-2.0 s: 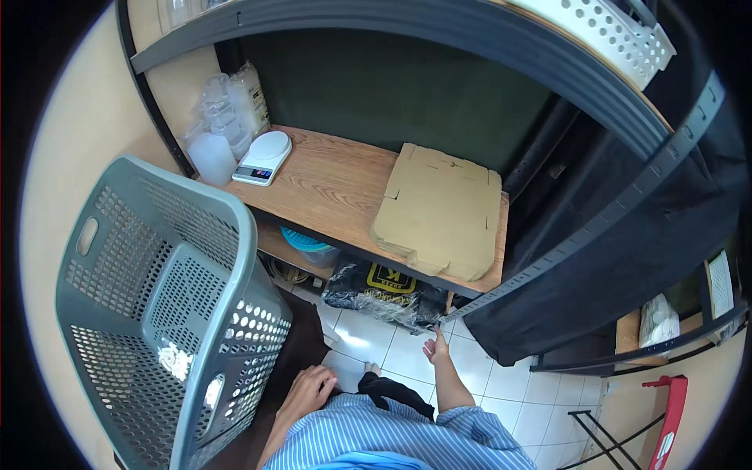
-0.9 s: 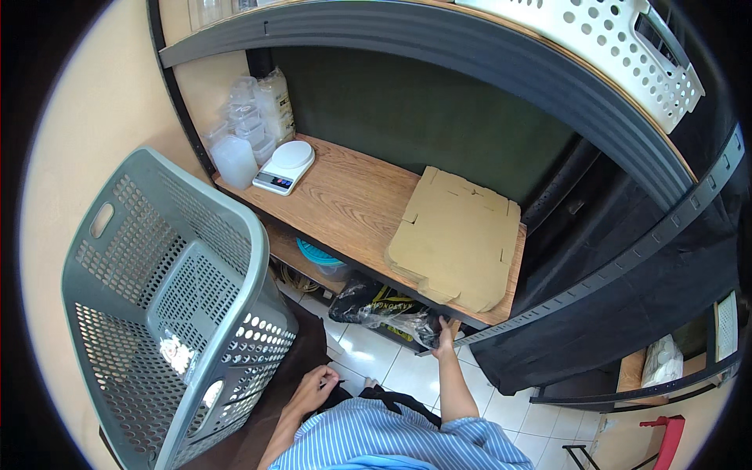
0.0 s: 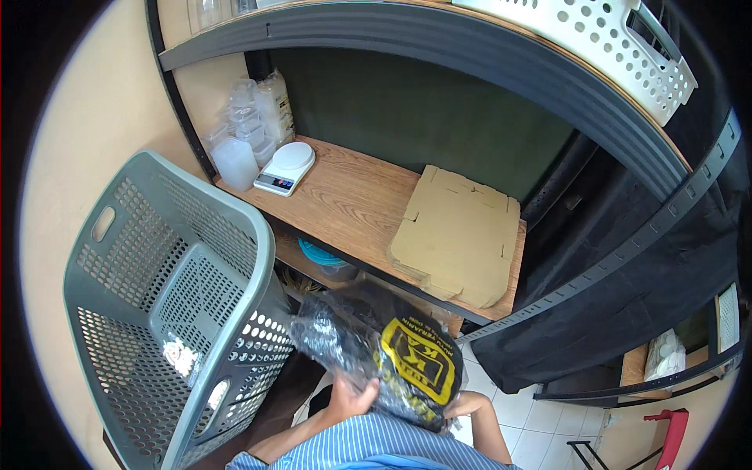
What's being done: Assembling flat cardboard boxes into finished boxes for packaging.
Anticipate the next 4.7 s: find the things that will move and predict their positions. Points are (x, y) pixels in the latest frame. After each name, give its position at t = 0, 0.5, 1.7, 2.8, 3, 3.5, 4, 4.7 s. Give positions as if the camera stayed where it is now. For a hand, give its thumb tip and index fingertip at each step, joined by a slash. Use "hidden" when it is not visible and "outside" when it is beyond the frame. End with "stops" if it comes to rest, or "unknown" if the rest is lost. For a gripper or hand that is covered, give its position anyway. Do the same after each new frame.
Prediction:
pack of black plastic bags with yellow logo: (382, 350) (373, 259) (362, 207) (363, 217) stops
stack of flat cardboard box blanks: hidden hidden (398, 309) (398, 309) (394, 311) (378, 308) (401, 309) (373, 298)
large clear plastic bag: hidden hidden (390, 313) (390, 313) (386, 312) (371, 309) (397, 308) (372, 299)
left hand: (373, 383)/(371, 369) (373, 344)/(372, 313) (341, 244)/(303, 228) (349, 382)/(341, 369) (351, 386)/(345, 373) (351, 391)/(345, 379) (352, 390)/(348, 376) (351, 382)/(348, 369)
right hand: (434, 420)/(430, 417) (457, 360)/(450, 333) (389, 250)/(414, 220) (439, 332)/(438, 345) (442, 332)/(439, 341) (451, 324)/(442, 331) (435, 318)/(430, 327) (425, 314)/(419, 313)

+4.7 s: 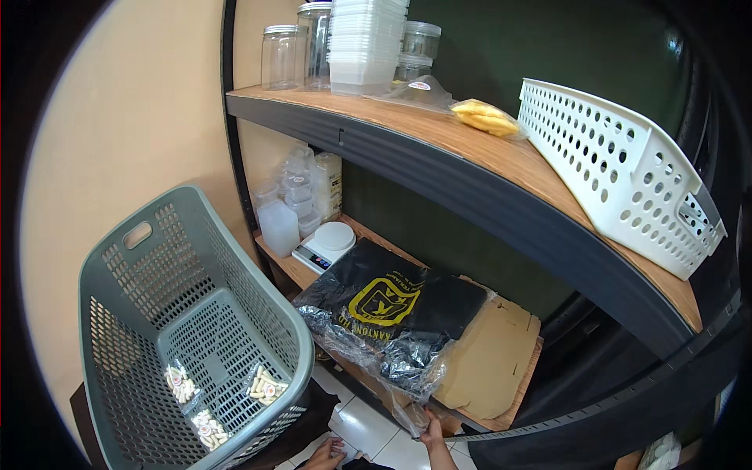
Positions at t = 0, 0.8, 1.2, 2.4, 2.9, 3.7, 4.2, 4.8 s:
stack of flat cardboard box blanks: (388, 394) (401, 426) (387, 431) outside hidden hidden hidden (102, 437)
large clear plastic bag: (388, 397) (385, 433) (368, 447) hidden hidden hidden hidden hidden
left hand: (341, 453)/(342, 441) (384, 423)/(341, 411) (380, 435)/(337, 413) outside outside unknown
right hand: (430, 408)/(424, 405) (435, 440)/(428, 437) (427, 457)/(422, 454) outside unknown

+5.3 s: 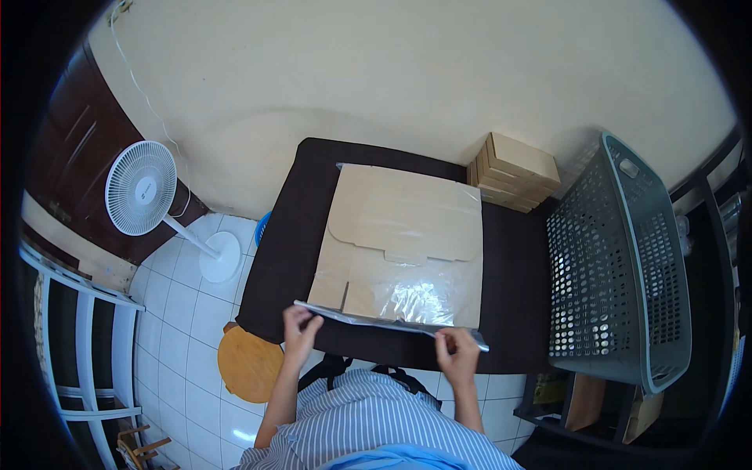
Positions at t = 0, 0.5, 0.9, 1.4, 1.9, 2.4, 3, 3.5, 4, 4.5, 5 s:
large clear plastic bag: (399, 254) (401, 257) (403, 259) (405, 258) (404, 260) (404, 261) (403, 263) (402, 267) (402, 269) (401, 278) (399, 287)
left hand: (321, 320)/(306, 307) (378, 325)/(381, 300) (412, 313)/(422, 300) (412, 313)/(424, 296) (413, 314)/(424, 295) (414, 316)/(424, 295) (406, 327)/(416, 307) (369, 363)/(386, 343) (367, 361)/(381, 354) (360, 377)/(369, 372) (349, 392)/(355, 386)
right hand: (440, 336)/(444, 332) (418, 337)/(427, 330) (419, 330)/(424, 331) (410, 344)/(416, 342) (409, 353)/(412, 350) (406, 358)/(409, 360) (416, 367)/(419, 364) (417, 368)/(421, 367) (419, 365)/(426, 369) (425, 379)/(423, 376) (427, 395)/(427, 391)

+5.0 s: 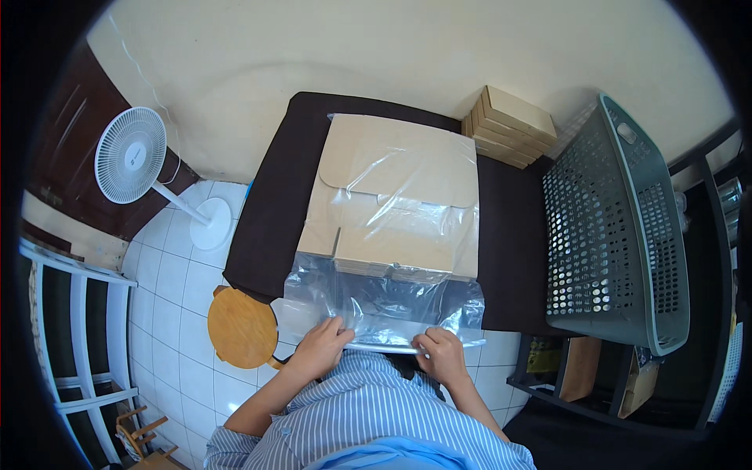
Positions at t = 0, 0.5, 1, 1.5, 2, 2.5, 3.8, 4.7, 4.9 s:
stack of flat cardboard box blanks: (395, 194) (395, 194) (395, 194) (395, 194) (395, 194) (395, 194) (401, 203) (390, 232) (392, 231)
large clear plastic bag: (392, 233) (390, 243) (382, 263) (388, 267) (395, 248) (395, 239) (402, 230) (417, 248) (417, 247)
left hand: (339, 347)/(346, 340) (324, 361)/(326, 355) (321, 377)/(319, 370) (366, 354)/(369, 349) (366, 362)/(366, 353) (392, 345)/(394, 338) (394, 139)/(381, 128) (313, 197)/(317, 206) (315, 188)/(318, 201)
right hand: (422, 350)/(422, 345) (429, 364)/(425, 361) (430, 380)/(431, 383) (394, 375)/(397, 372) (365, 356)/(369, 344) (390, 301)/(395, 281) (399, 288)/(404, 281) (460, 279)/(461, 271) (457, 273)/(458, 271)

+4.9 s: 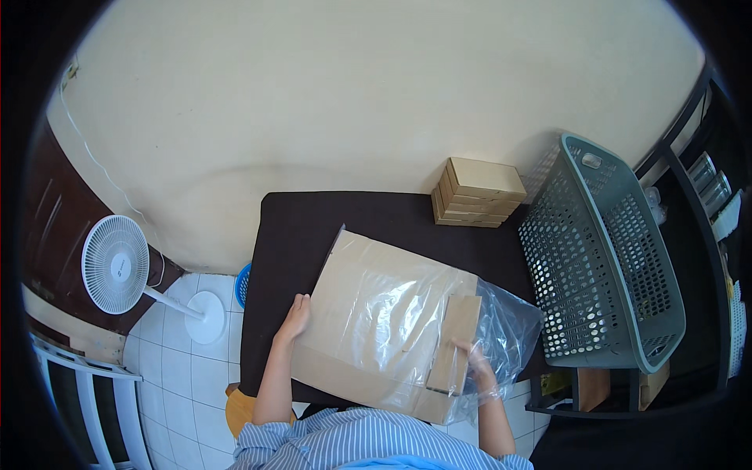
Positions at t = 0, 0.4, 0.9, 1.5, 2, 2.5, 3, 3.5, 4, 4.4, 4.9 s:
stack of flat cardboard box blanks: (385, 323) (384, 323) (392, 323) (390, 324) (390, 323) (399, 321) (419, 317) (426, 317) (417, 313) (422, 332) (422, 332)
large clear plastic bag: (411, 329) (411, 327) (414, 325) (386, 325) (392, 323) (323, 324) (280, 320) (172, 343) (207, 445) (225, 374) (397, 398)
left hand: (304, 294)/(309, 303) (312, 297)/(312, 301) (300, 294)/(299, 298) (267, 301)/(271, 313) (280, 299)/(282, 311) (195, 301)/(199, 309) (149, 295)/(154, 296) unknown
right hand: (454, 345)/(454, 339) (459, 343)/(461, 334) (476, 335)/(474, 330) (471, 331)/(464, 333) (465, 327)/(460, 327) (474, 314)/(469, 312) (490, 306)/(484, 306) (496, 307)/(490, 305) (488, 302)/(488, 294) (404, 350)/(428, 299) (424, 411)/(431, 396)

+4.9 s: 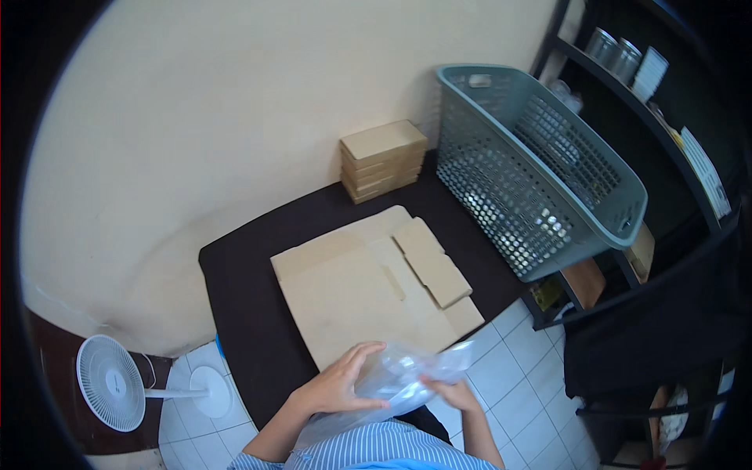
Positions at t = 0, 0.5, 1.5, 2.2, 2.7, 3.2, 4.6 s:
large clear plastic bag: (394, 378) (541, 378) (553, 328) (572, 267) (579, 269) (627, 264) hidden
gray-green laundry basket: (535, 167) (535, 167) (535, 167) (535, 167) (535, 167) (535, 167) (530, 230)
left hand: (392, 402)/(387, 349) (476, 407)/(481, 381) (550, 347)/(557, 319) (558, 325)/(545, 305) (558, 327)/(539, 316) (534, 312)/(526, 312) (605, 327)/(587, 320)
right hand: (426, 379)/(426, 363) (597, 379)/(596, 374) (560, 345)/(559, 333) (595, 274)/(597, 270) (561, 271)/(559, 266) (601, 238)/(598, 230) (606, 218)/(591, 208)

